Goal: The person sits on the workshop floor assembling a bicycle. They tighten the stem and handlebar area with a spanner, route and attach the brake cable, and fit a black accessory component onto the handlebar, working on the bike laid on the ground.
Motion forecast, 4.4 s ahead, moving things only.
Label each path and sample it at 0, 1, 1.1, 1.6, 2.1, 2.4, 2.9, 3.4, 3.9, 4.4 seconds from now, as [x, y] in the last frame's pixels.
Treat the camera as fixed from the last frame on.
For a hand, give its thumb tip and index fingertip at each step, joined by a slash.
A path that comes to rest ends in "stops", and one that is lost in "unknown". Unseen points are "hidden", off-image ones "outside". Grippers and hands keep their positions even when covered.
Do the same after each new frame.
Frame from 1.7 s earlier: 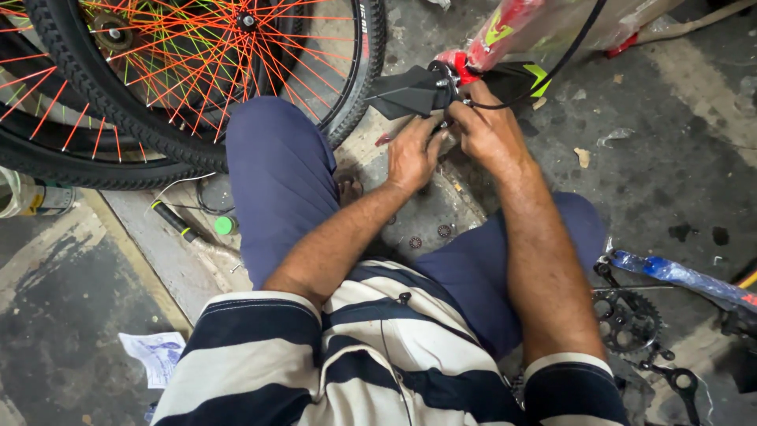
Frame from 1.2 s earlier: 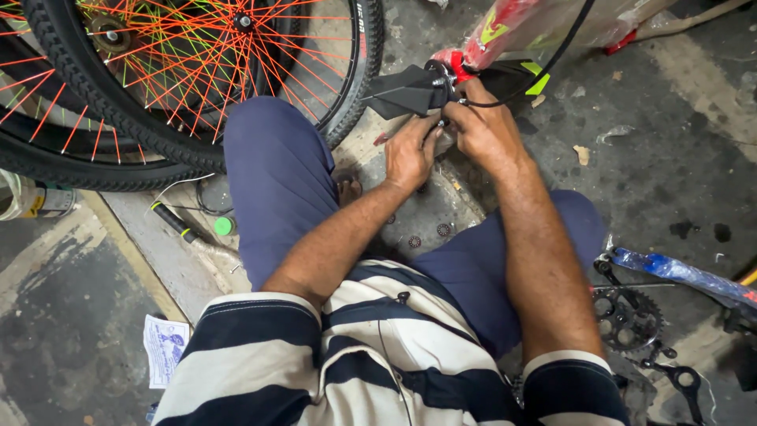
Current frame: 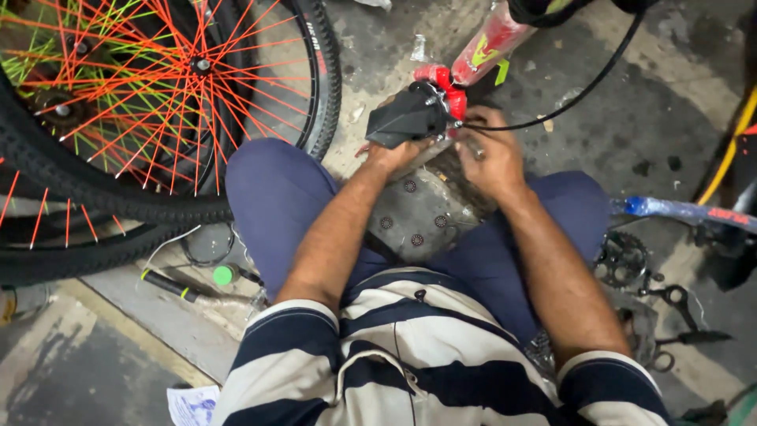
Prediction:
left hand: [432, 141]/[430, 111] [431, 139]/[427, 108] [434, 141]/[426, 104] [433, 141]/[428, 106] [433, 141]/[431, 109] [436, 138]/[428, 102] [436, 138]/[424, 100] [437, 133]/[426, 96] [433, 130]/[426, 100] [423, 140]/[428, 109]
right hand: [458, 146]/[458, 133] [440, 148]/[449, 142] [440, 141]/[450, 136] [436, 144]/[448, 142] [437, 142]/[443, 133] [440, 143]/[454, 141] [447, 148]/[441, 131] [444, 148]/[441, 128] [439, 147]/[436, 126] [428, 154]/[432, 132]

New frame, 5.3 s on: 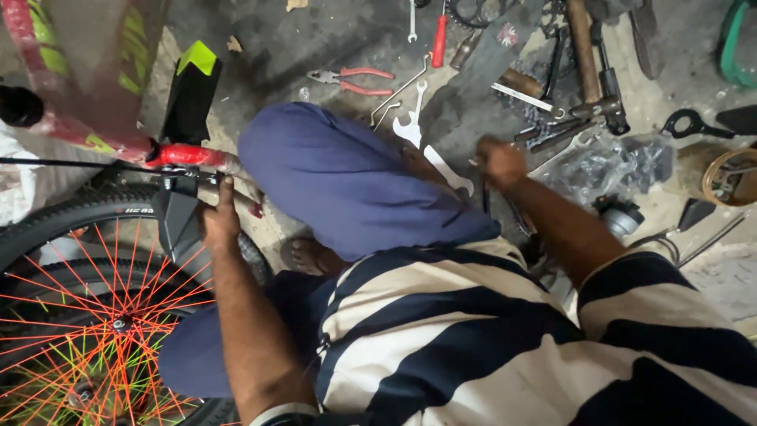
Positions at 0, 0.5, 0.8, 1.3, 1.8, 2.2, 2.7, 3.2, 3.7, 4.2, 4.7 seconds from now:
red bicycle frame with fork and black mudguard: [140, 149] [139, 153] [155, 148] [166, 97] [185, 77] [172, 76] [196, 54] [184, 67] [150, 66] [151, 76] [151, 78]
small silver spanner: [413, 20] [413, 20] [412, 18] [405, 19] outside [266, 101] [269, 87] [256, 99] [221, 104] [257, 112] [245, 108]
left hand: [229, 179]/[213, 192] [233, 188]/[189, 201] [238, 184]/[225, 194] [229, 151]/[204, 145] [243, 135]/[240, 137] [228, 135]/[193, 130] [222, 120]/[192, 137] [200, 125]/[173, 136] [193, 130]/[177, 136] [183, 129]/[156, 137] [190, 135]/[172, 139]
right hand: [476, 157]/[475, 148] [448, 116]/[445, 105] [400, 50]/[391, 28] [392, 20]/[397, 12] outside [243, 121]/[241, 111] [248, 117]/[248, 105] [232, 127]/[232, 111] [187, 127]/[182, 113] [238, 142]/[234, 130] [221, 135]/[228, 119]

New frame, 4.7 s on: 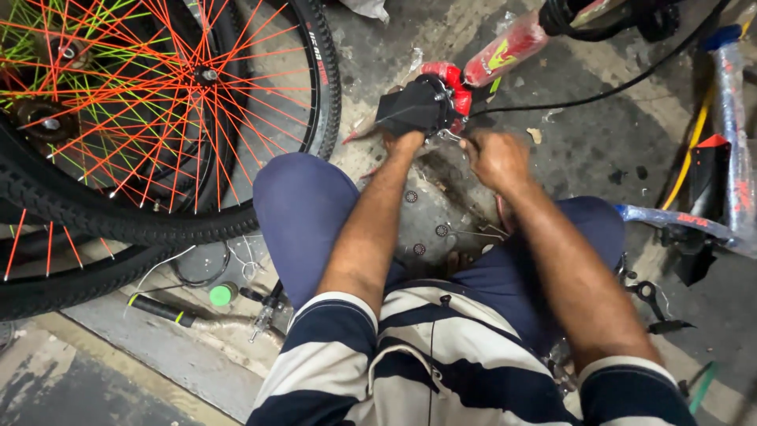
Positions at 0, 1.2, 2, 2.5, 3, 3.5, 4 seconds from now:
small silver spanner: [459, 141] [453, 155] [454, 143] [456, 135] [441, 161] [438, 149] [448, 133]
right hand: [462, 146]/[471, 145] [456, 161]/[458, 156] [451, 149]/[455, 147] [460, 131]/[479, 110] [441, 162]/[441, 165] [440, 154]/[447, 147] [442, 144]/[447, 139]

